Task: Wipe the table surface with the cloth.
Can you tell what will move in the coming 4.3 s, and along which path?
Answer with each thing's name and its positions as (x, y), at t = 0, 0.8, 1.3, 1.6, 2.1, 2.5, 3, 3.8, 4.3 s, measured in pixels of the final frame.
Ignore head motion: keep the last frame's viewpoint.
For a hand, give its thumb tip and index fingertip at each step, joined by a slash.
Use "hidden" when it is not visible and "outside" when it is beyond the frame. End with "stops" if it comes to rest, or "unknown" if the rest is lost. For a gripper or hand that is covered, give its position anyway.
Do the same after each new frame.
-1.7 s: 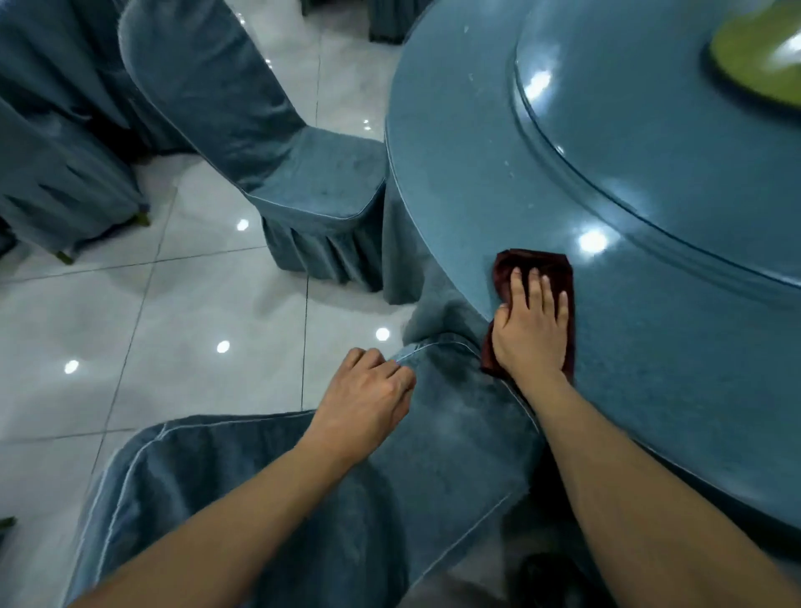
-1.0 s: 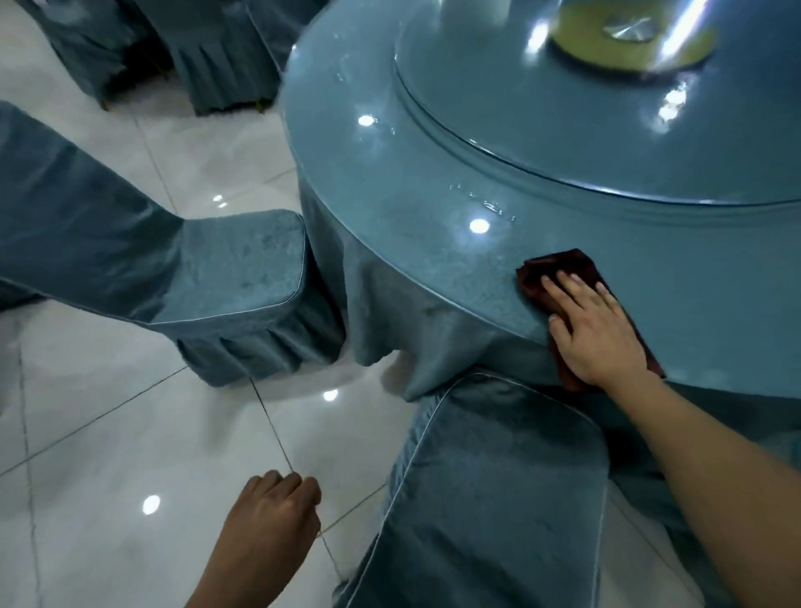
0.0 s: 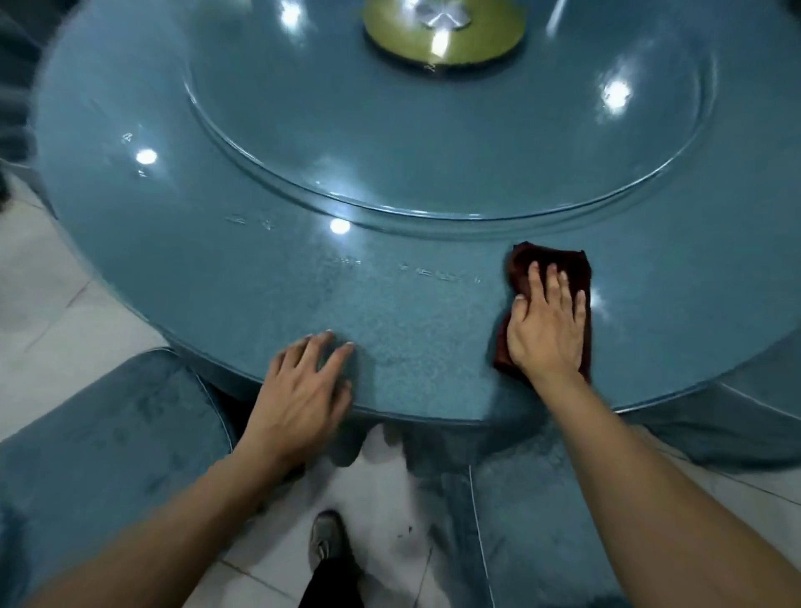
dark red cloth: (546, 311) (557, 288) (355, 275) (411, 356) (352, 295) (298, 239) (185, 289) (187, 219) (140, 253)
left hand: (342, 384)/(342, 354) (304, 369)/(303, 327) (303, 367)/(302, 324) (304, 368)/(303, 325) (216, 340)/(229, 314) (134, 291)/(132, 249) (121, 290)/(126, 244) (60, 261)/(79, 217) (46, 266)/(63, 212)
right hand: (523, 300)/(539, 267) (534, 275)/(557, 248) (329, 276)/(333, 237) (387, 359)/(392, 312) (331, 290)/(353, 256) (275, 231)/(297, 204) (160, 282)/(174, 244) (154, 209)/(177, 181) (115, 240)/(144, 212)

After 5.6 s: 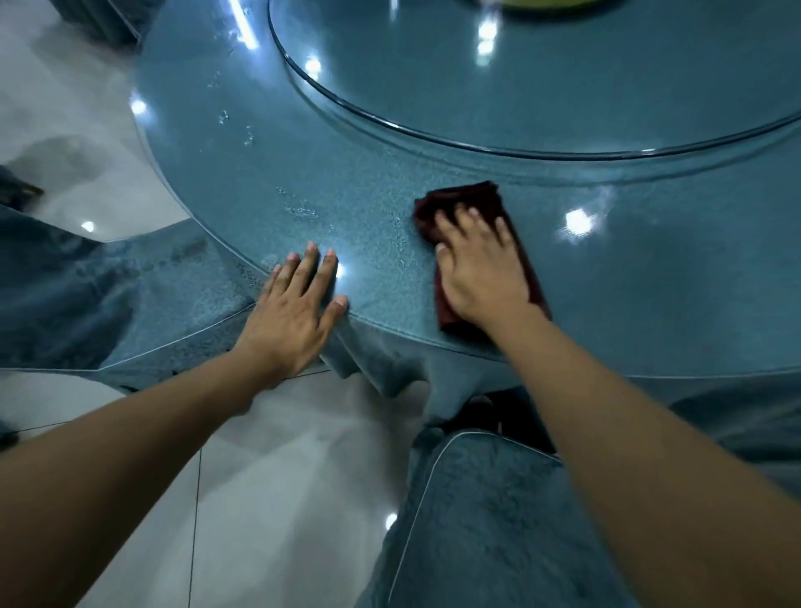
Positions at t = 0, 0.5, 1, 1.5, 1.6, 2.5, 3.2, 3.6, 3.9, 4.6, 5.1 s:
dark red cloth: (477, 261) (426, 280) (410, 229) (424, 177) (421, 178) (377, 104) (367, 154) (360, 196) (343, 195) (325, 228) (362, 223)
left hand: (341, 297)/(328, 252) (340, 299)/(328, 258) (253, 195)/(261, 177) (268, 180)/(274, 165) (268, 181)/(274, 165) (268, 185)/(274, 164) (268, 188)/(275, 164) (269, 189)/(274, 163) (261, 181)/(273, 161) (222, 162)/(242, 145) (162, 105)/(175, 88)
right hand: (441, 248)/(441, 213) (393, 265)/(399, 228) (384, 209)/(405, 184) (401, 160)/(422, 151) (397, 160)/(418, 151) (355, 77)/(377, 62) (368, 143)/(366, 137) (360, 180)/(371, 164) (324, 185)/(339, 157) (311, 212)/(348, 190) (352, 202)/(392, 195)

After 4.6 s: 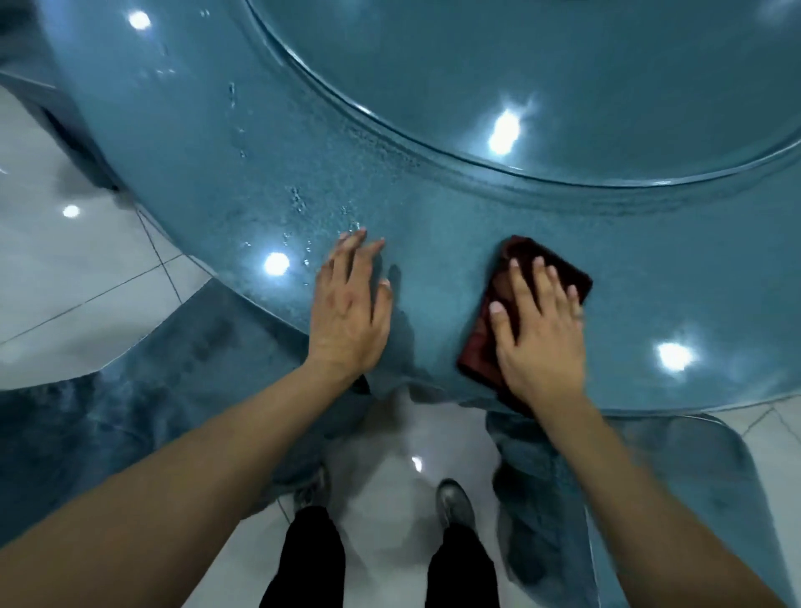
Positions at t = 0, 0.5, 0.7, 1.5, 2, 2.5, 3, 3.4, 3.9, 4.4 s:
dark red cloth: (522, 321) (545, 298) (468, 251) (444, 238) (322, 267) (289, 250) (322, 250) (243, 108) (351, 194) (211, 83)
left hand: (380, 282)/(377, 245) (204, 205)/(197, 170) (202, 204)/(197, 171) (197, 203)/(196, 170) (171, 213)/(186, 172) (178, 214)/(193, 172) (101, 139)/(134, 121) (126, 40)/(148, 21) (129, 45)/(149, 21) (112, 26)/(146, 20)
right hand: (501, 307)/(521, 267) (532, 279)/(560, 255) (455, 228)/(478, 201) (423, 218)/(461, 194) (305, 247)/(339, 218) (270, 231)/(306, 203) (303, 226)/(347, 208) (226, 77)/(270, 66) (342, 155)/(395, 171) (197, 59)/(233, 43)

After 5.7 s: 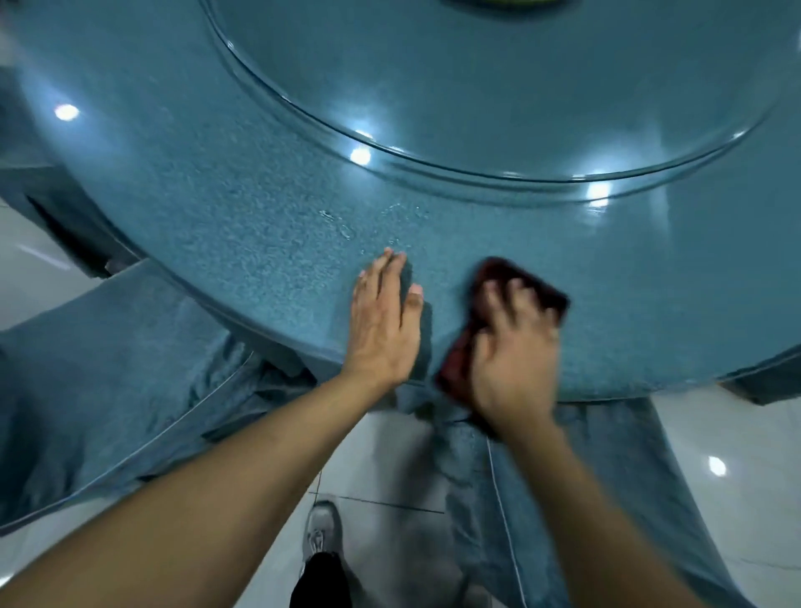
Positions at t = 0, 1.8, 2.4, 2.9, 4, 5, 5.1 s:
dark red cloth: (501, 343) (422, 221) (365, 297) (394, 301) (183, 133) (69, 87) (59, 80)
left hand: (413, 286)/(400, 260) (166, 211)/(161, 180) (170, 208)/(168, 183) (156, 203)/(168, 184) (74, 78)/(96, 70) (47, 7)/outside outside
right hand: (484, 335)/(497, 292) (401, 198)/(431, 177) (347, 270)/(384, 247) (371, 252)/(430, 255) (165, 108)/(205, 93) (62, 66)/(102, 55) (52, 63)/(91, 51)

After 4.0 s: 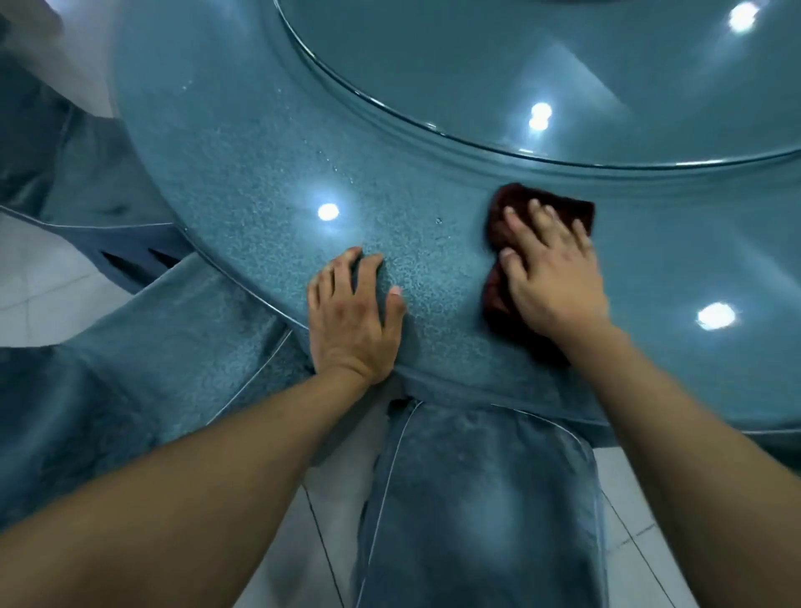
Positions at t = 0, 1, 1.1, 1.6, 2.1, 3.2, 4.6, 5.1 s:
dark red cloth: (537, 271) (365, 302) (350, 302) (446, 199) (353, 194) (304, 176) (162, 76) (267, 119)
left hand: (391, 286)/(375, 265) (250, 233)/(253, 205) (233, 217)/(240, 187) (239, 185)/(251, 165) (238, 185)/(253, 162) (157, 83)/(172, 73) (151, 9)/(172, 0) (166, 7)/outside
right hand: (509, 255)/(515, 216) (342, 284)/(369, 245) (326, 288)/(354, 249) (423, 175)/(457, 149) (329, 174)/(359, 145) (289, 149)/(329, 129) (152, 57)/(183, 42) (260, 91)/(300, 90)

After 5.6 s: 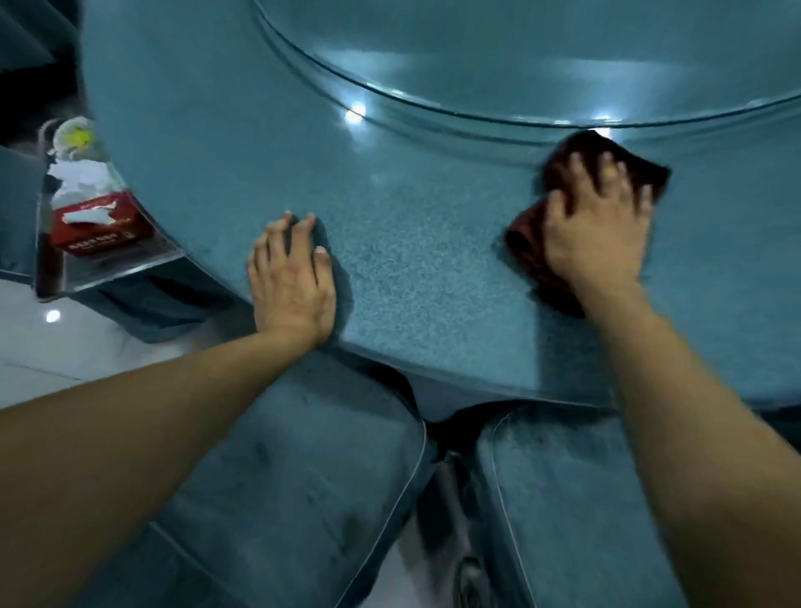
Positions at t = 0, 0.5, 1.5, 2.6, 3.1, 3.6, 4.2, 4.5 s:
dark red cloth: (586, 221) (365, 287) (290, 243) (353, 178) (307, 115) (238, 76) (171, 130) (128, 116)
left hand: (319, 252)/(310, 224) (277, 253)/(290, 224) (229, 197)/(244, 172) (139, 76)/(159, 52) (131, 56)/(152, 41) (135, 63)/(149, 45) (131, 62)/(151, 49) (127, 53)/(153, 48)
right hand: (559, 200)/(582, 166) (335, 271)/(363, 230) (265, 223)/(298, 185) (335, 149)/(382, 135) (294, 87)/(335, 73) (223, 59)/(250, 37) (162, 110)/(201, 95) (114, 107)/(141, 81)

